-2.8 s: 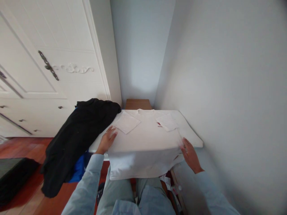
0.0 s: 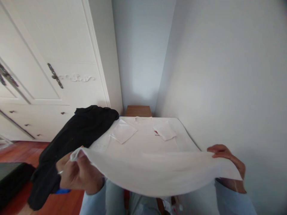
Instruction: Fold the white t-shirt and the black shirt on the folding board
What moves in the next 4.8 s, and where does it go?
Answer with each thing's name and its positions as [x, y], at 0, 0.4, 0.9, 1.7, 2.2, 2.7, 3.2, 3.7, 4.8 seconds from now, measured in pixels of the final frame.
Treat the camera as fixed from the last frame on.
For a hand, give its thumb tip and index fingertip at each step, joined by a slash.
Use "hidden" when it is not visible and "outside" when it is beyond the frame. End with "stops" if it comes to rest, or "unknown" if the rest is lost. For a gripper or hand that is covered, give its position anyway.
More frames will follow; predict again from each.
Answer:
white t-shirt: [146, 156] [146, 136] [144, 137] [144, 134] [142, 136] [142, 137] [143, 137] [142, 141] [141, 140]
left hand: [90, 145]/[94, 141] [121, 108]/[120, 110] [120, 113]/[119, 115] [115, 139]/[112, 138] [109, 141]/[108, 143] [108, 142]/[107, 143] [126, 131]/[124, 127] [129, 131]/[125, 127] [129, 131]/[125, 127]
right hand: [215, 160]/[213, 157] [169, 114]/[171, 115] [166, 118]/[167, 119] [175, 143]/[177, 143] [179, 145]/[180, 145] [177, 145]/[178, 144] [167, 134]/[166, 131] [147, 121]/[145, 121] [145, 119]/[144, 119]

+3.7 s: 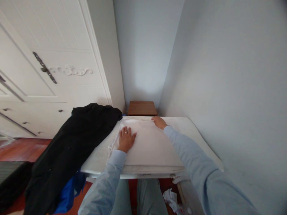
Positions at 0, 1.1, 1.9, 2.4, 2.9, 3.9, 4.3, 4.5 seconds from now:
left hand: [135, 134]/[129, 128] [135, 134]/[130, 128] [135, 133]/[130, 128] [135, 133]/[130, 128] [135, 133]/[130, 128] [131, 130]/[128, 126] [150, 158]/[145, 148] [145, 162]/[141, 151]
right hand: [155, 121]/[151, 121] [151, 118]/[150, 119] [158, 125]/[157, 120] [169, 122]/[169, 123] [165, 126]/[163, 122] [191, 143]/[188, 137] [154, 137]/[151, 129] [150, 132]/[148, 126]

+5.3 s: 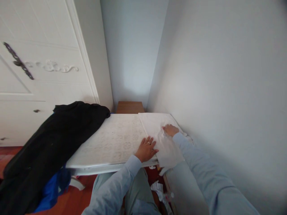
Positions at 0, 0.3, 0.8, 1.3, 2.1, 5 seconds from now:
black shirt: [52, 143] [52, 143] [52, 143] [52, 143] [52, 143] [31, 168]
left hand: [157, 150]/[156, 142] [149, 144]/[148, 141] [153, 153]/[153, 146] [159, 150]/[156, 140] [159, 151]/[156, 140] [89, 143]/[89, 146]
right hand: [162, 127]/[165, 127] [163, 131]/[163, 127] [171, 135]/[170, 130] [153, 122]/[153, 118] [162, 122]/[163, 119] unknown

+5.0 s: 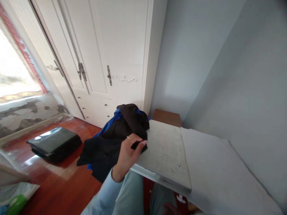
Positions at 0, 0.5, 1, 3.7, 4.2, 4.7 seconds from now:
black shirt: [114, 143] [147, 160] [147, 166] [170, 164] [171, 160] [173, 160]
left hand: [144, 140]/[142, 143] [149, 169]/[151, 168] [134, 146]/[123, 139] unknown

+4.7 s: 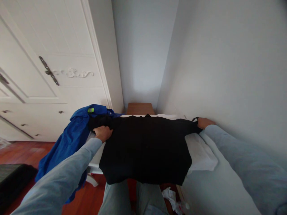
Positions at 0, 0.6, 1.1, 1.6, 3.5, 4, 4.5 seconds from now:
left hand: [112, 130]/[107, 129] [132, 136]/[130, 129] [130, 132]/[128, 129] [128, 133]/[127, 130] [141, 138]/[138, 131] stops
right hand: [199, 122]/[197, 121] [151, 119]/[149, 112] [144, 119]/[142, 118] [144, 120]/[142, 114] unknown

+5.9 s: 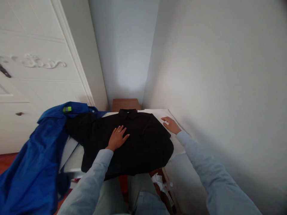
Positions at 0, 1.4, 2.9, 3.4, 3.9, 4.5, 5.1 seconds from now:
black shirt: [134, 142] [134, 142] hidden hidden [130, 150] [128, 150] [123, 149]
right hand: [164, 123]/[160, 119] [152, 117]/[150, 114] [128, 140]/[125, 137] [128, 140]/[124, 136] [128, 140]/[125, 137] [113, 121]/[112, 117] [98, 118]/[99, 115]

